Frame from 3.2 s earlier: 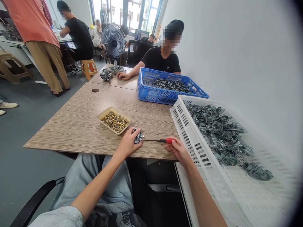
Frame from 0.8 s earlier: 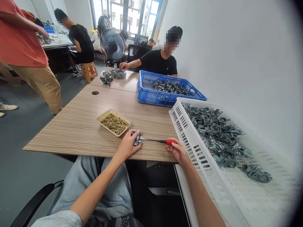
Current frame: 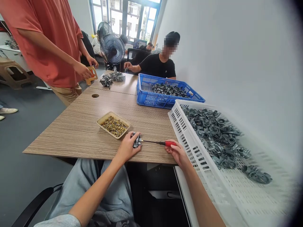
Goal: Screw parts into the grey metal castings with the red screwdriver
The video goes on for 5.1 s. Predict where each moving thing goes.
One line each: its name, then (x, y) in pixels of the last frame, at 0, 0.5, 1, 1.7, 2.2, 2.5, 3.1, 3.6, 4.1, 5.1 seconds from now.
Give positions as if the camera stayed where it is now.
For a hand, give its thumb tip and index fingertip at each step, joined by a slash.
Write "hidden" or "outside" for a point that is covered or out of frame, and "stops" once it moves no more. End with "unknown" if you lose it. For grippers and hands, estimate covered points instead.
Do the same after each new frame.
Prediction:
red-handled screwdriver: (162, 143) (162, 143) (162, 143) (162, 140) (169, 136) (169, 136) (167, 139) stops
grey metal casting: (137, 141) (137, 140) (137, 141) (137, 140) (140, 134) stops
left hand: (140, 145)/(140, 132) (140, 145)/(140, 132) (139, 145)/(140, 132) (140, 144)/(140, 132) (141, 138)/(144, 127) (143, 134)/(144, 123) (143, 134)/(144, 124) stops
right hand: (170, 144)/(167, 141) (171, 145)/(167, 141) (170, 144)/(167, 141) (171, 141)/(167, 140) (175, 139)/(174, 141) (176, 140)/(172, 139) (174, 140)/(168, 142) (173, 140)/(167, 143) (174, 138)/(166, 144) (172, 138)/(170, 145)

